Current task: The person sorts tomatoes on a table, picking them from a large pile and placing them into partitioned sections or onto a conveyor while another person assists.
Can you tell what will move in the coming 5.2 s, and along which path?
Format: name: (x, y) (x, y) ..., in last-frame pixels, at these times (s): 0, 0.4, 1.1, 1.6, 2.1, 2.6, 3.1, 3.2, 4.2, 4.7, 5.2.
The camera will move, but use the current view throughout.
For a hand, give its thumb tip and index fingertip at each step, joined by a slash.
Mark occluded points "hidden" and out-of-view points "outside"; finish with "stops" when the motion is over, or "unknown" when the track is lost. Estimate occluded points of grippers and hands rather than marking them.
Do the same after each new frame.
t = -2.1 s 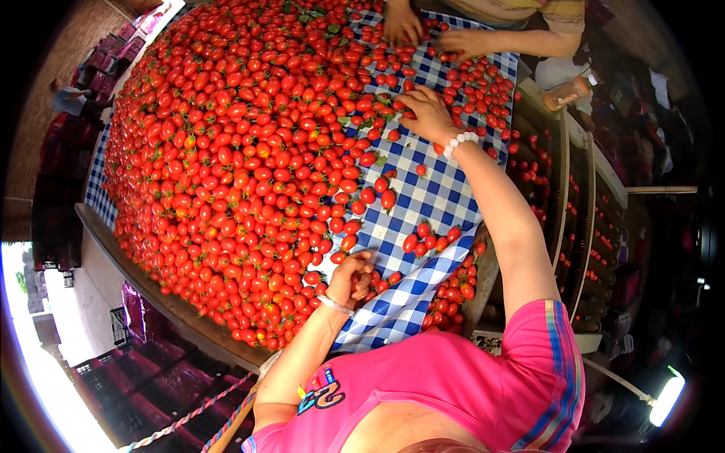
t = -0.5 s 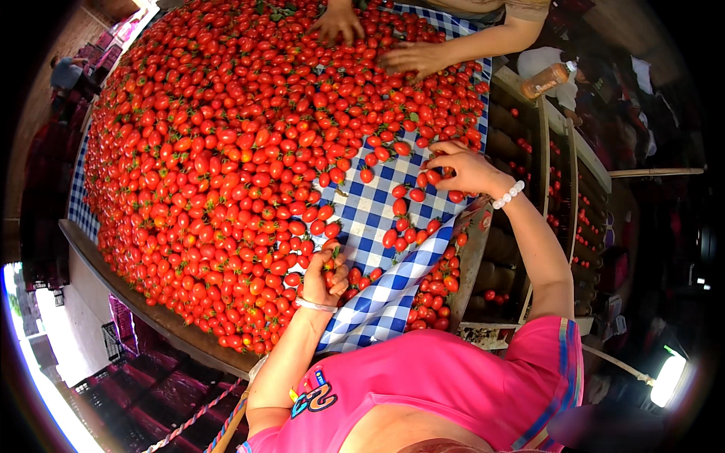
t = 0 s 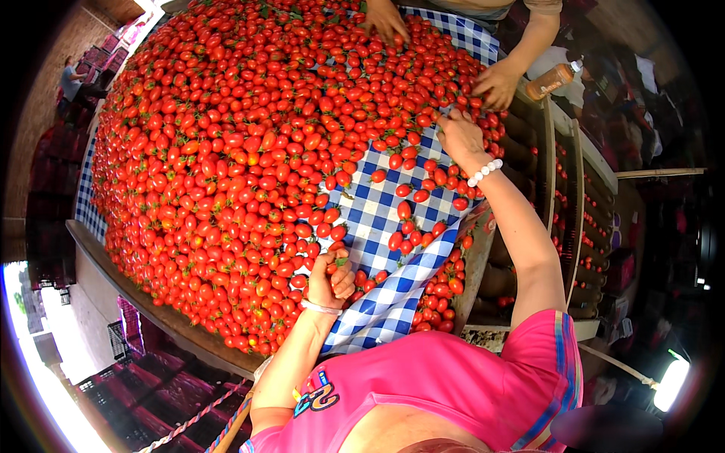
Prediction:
handful of cherry tomatoes: (336, 263) (336, 267) (344, 264) (345, 266) (342, 270) (387, 308) hidden hidden hidden hidden hidden
red cherry tomato: hidden hidden hidden hidden hidden (383, 214) (401, 250) (394, 237) hidden hidden hidden
left hand: (332, 250)/(344, 253) (334, 257)/(344, 250) (327, 247)/(350, 245) (325, 249)/(349, 251) (326, 251)/(350, 250) (409, 312)/(416, 302) (392, 299)/(388, 268) (380, 297)/(377, 270) (384, 297)/(415, 274) (342, 275)/(327, 240) (336, 272)/(326, 242)
right hand: (435, 134)/(435, 122) (369, 133)/(363, 119) (340, 211)/(328, 197) (354, 181)/(347, 174) (329, 154)/(327, 151) (381, 222)/(381, 210) (400, 252)/(398, 244) (405, 239)/(404, 230) (451, 163)/(442, 153) (407, 173)/(397, 149) (405, 127)/(390, 110)

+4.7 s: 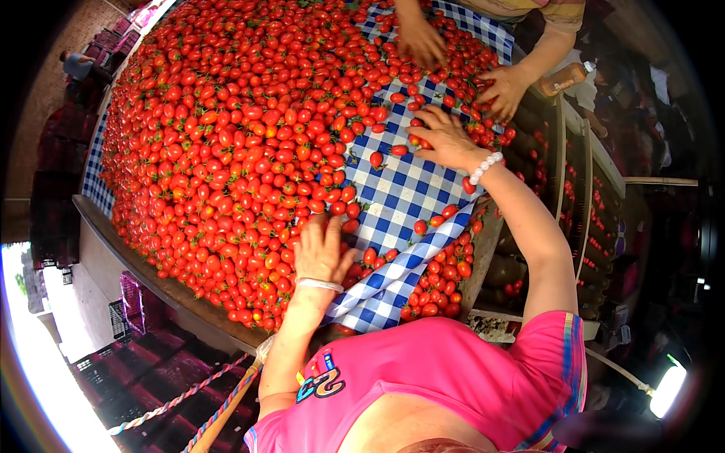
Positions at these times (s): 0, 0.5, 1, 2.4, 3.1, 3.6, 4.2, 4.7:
handful of cherry tomatoes: hidden hidden hidden (316, 237) (334, 240) (317, 240) (326, 242) (313, 233)
left hand: (351, 252)/(338, 215) (344, 251)/(336, 219) (355, 252)/(349, 225) (307, 217)/(321, 211) (312, 214)/(335, 209) (305, 217)/(318, 227) (317, 221)/(328, 219) (297, 215)/(316, 214)
right hand: (419, 156)/(410, 132) (418, 111)/(404, 94) (487, 116)/(484, 105) (326, 155)/(321, 146) (338, 167)/(335, 152) (345, 200)/(330, 173) (332, 125)/(320, 107) (337, 209)/(328, 195)

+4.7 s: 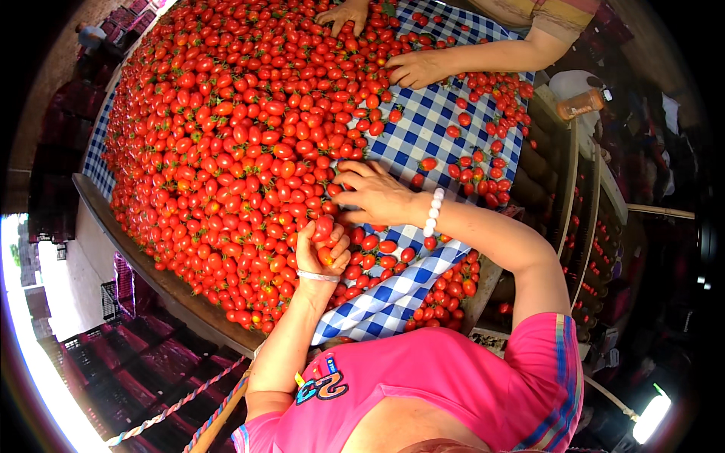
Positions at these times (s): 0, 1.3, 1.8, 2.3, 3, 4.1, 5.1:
handful of cherry tomatoes: (324, 239) (279, 243) (272, 245) (346, 268) hidden hidden hidden
left hand: (309, 218)/(329, 220) (257, 224)/(267, 211) (253, 225)/(264, 217) (338, 238)/(355, 234) (343, 254)/(325, 218) (352, 257)/(340, 219) (342, 226)/(342, 213)
right hand: (350, 216)/(342, 200) (443, 225)/(429, 213) (342, 199)/(332, 193) (379, 233)/(376, 235) (318, 213)/(306, 202) (410, 151)/(405, 135) (345, 160)/(351, 148)

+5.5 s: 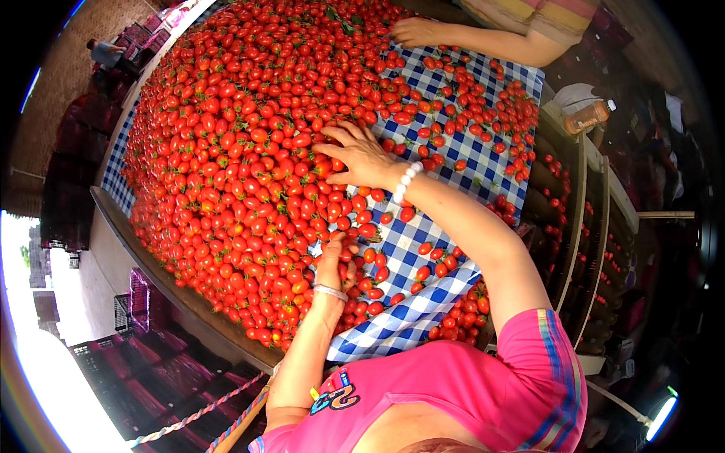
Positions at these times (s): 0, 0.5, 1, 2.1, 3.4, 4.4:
handful of cherry tomatoes: (346, 263) (358, 263) hidden (338, 262) (331, 268) (363, 269)
left hand: (337, 239)/(345, 233) (370, 261)/(366, 243) (355, 254)/(359, 245) (329, 246)/(340, 243) (322, 246)/(329, 242) (347, 247)/(364, 242)
right hand: (332, 180)/(318, 148) (420, 108)/(417, 98) (376, 107)/(364, 94) (468, 146)/(464, 126) (408, 150)/(405, 134) (422, 174)/(425, 156)

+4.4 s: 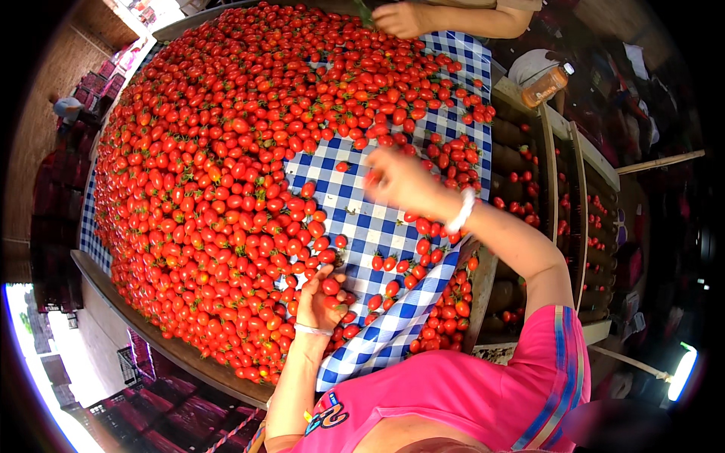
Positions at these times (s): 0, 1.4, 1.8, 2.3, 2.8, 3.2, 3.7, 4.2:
handful of cherry tomatoes: (332, 294) (325, 302) (348, 325) (352, 336) (357, 348) (361, 358) (332, 315) (356, 322)
left hand: (311, 276)/(328, 267) (314, 278)/(331, 284) (347, 298)/(371, 318) (389, 371)/(397, 383) (387, 362)/(396, 371) (376, 345)/(387, 357) (326, 289)/(340, 302) (356, 299)/(370, 304)
right hand: (374, 187)/(375, 167) (469, 168)/(461, 153) (299, 281)/(278, 265) (313, 341)/(292, 337) (393, 292)/(385, 290) (461, 213)/(445, 205) (424, 132)/(415, 125) (418, 169)/(415, 161)

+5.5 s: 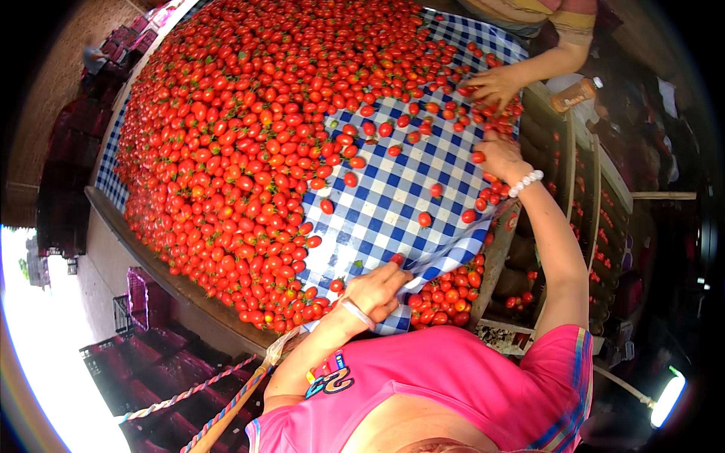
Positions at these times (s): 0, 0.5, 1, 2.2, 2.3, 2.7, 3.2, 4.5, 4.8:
left hand: (397, 297)/(410, 274) (377, 265)/(380, 254) (363, 253)/(359, 241) (375, 258)/(376, 250) (373, 259)/(374, 251) (374, 259)/(375, 252) (373, 260)/(374, 253) (373, 270)/(366, 234) (402, 295)/(414, 275)
right hand: (481, 163)/(475, 152) (350, 158)/(341, 144) (484, 150)/(480, 134) (419, 130)/(409, 115) (427, 126)/(419, 114) (462, 118)/(463, 103) (470, 116)/(470, 102) (328, 190)/(315, 166) (349, 280)/(330, 270)

